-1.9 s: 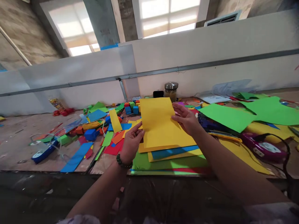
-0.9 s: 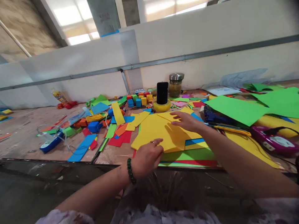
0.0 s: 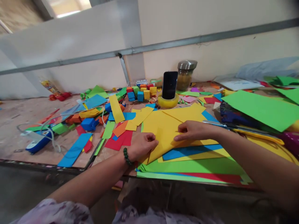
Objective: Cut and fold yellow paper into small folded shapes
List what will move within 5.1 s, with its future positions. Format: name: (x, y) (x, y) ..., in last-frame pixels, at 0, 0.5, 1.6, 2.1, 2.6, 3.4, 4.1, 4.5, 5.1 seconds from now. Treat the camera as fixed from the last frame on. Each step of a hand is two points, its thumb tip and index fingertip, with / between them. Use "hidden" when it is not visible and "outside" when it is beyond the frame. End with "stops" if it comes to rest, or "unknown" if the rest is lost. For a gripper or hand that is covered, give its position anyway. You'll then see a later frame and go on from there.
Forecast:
yellow paper sheet: (163, 136) (162, 136) (162, 141) (162, 154) (161, 136) (171, 134) (171, 136) (171, 135) (172, 138)
left hand: (157, 142)/(154, 145) (158, 144)/(156, 146) (161, 128)/(155, 117) (162, 141)/(162, 141) (161, 123)/(159, 129) (165, 122)/(165, 127) (168, 123)/(162, 126) (168, 125)/(162, 128) (168, 126)/(162, 130)
right hand: (172, 139)/(183, 137) (169, 137)/(186, 136) (176, 133)/(173, 127) (178, 147)/(173, 141) (194, 104)/(180, 104) (200, 102)/(195, 104) (198, 102)/(203, 102) (202, 101)/(204, 102) (202, 101)/(203, 104)

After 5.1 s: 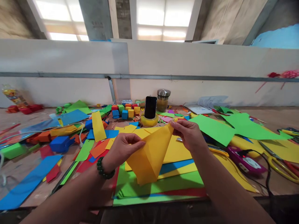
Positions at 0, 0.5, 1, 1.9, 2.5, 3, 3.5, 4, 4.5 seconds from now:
yellow paper sheet: (149, 154) (151, 156) (150, 153) (149, 156) (150, 161) (146, 155) (145, 153) (153, 151) (154, 155)
left hand: (146, 143)/(142, 147) (147, 144)/(142, 149) (147, 140)/(142, 143) (148, 142)/(145, 149) (148, 148)/(142, 156) (143, 141)/(140, 145) (146, 141)/(137, 146) (150, 141)/(144, 146) (148, 147)/(145, 152)
right hand: (171, 123)/(172, 125) (174, 120)/(174, 123) (155, 135)/(155, 128) (151, 142)/(153, 135) (165, 126)/(168, 127) (163, 123)/(160, 129) (161, 128)/(158, 130) (165, 127)/(166, 126) (174, 123)/(175, 123)

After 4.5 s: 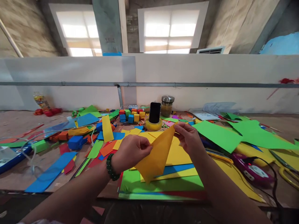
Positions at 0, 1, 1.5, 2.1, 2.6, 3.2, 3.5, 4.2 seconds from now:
yellow paper sheet: (156, 155) (142, 160) (142, 160) (146, 156) (144, 155) (144, 152) (140, 156) (142, 153)
left hand: (151, 147)/(148, 152) (143, 151)/(160, 149) (148, 151)/(160, 153) (137, 169)/(150, 171) (130, 192)/(144, 183) (134, 192)/(146, 182) (137, 191)/(145, 183) (141, 188)/(146, 183)
right hand: (174, 126)/(176, 127) (162, 147)/(164, 149) (163, 148)/(164, 149) (162, 147)/(164, 148) (161, 146)/(163, 146) (162, 145)/(170, 148) (151, 161)/(156, 158) (156, 154)/(162, 154)

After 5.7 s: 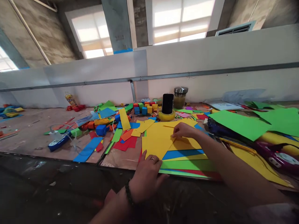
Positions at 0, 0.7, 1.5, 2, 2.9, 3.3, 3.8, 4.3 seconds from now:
yellow paper sheet: (157, 142) (161, 140) (165, 138) (167, 139) (164, 129) (173, 119) (173, 126) (163, 142)
left hand: (168, 175)/(164, 167) (164, 165)/(163, 147) (168, 126)/(166, 127) (168, 131)/(166, 133) (161, 118)/(160, 120) (160, 117)/(154, 107) (163, 123)/(166, 123) (157, 156)/(160, 143)
right hand: (174, 135)/(177, 135) (172, 136)/(177, 135) (184, 113)/(186, 117) (191, 110)/(190, 111) (174, 128)/(177, 133) (181, 115)/(181, 117) (174, 129)/(171, 118) (175, 147)/(173, 148)

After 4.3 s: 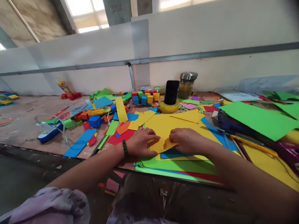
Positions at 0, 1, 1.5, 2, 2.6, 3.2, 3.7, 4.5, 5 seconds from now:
yellow paper sheet: (164, 138) (172, 143) stops
left hand: (156, 154)/(161, 138) (158, 144)/(156, 139) (157, 144)/(158, 133) (157, 143)/(157, 132) (158, 147)/(158, 136) (157, 146)/(159, 136) (157, 145)/(159, 136) (155, 141)/(158, 136) (156, 148)/(159, 137)
right hand: (178, 144)/(174, 146) (179, 150)/(187, 148) (180, 148)/(186, 147) (178, 146)/(190, 148) (180, 147)/(193, 149) (178, 148)/(193, 148) (180, 146)/(193, 148) (179, 146)/(192, 148) (181, 143)/(196, 148)

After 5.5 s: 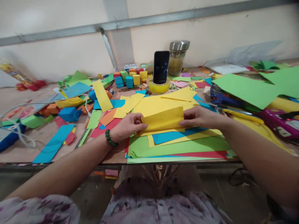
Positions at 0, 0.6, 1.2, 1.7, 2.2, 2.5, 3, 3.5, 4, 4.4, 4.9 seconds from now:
yellow paper sheet: (162, 121) (167, 127) (166, 124) (166, 124) (167, 126) stops
left hand: (149, 127)/(144, 126) (151, 132)/(148, 127) (150, 129)/(147, 123) (149, 131)/(147, 126) (150, 131)/(149, 125) (149, 131)/(149, 123) (150, 133)/(153, 126) (143, 132)/(150, 140) (142, 134)/(150, 141) (145, 137)/(152, 142) (145, 136)/(154, 140)
right hand: (180, 126)/(191, 125) (175, 132)/(186, 130) (170, 125)/(184, 125) (172, 124)/(186, 124) (173, 129)/(188, 126) (172, 128)/(187, 126) stops

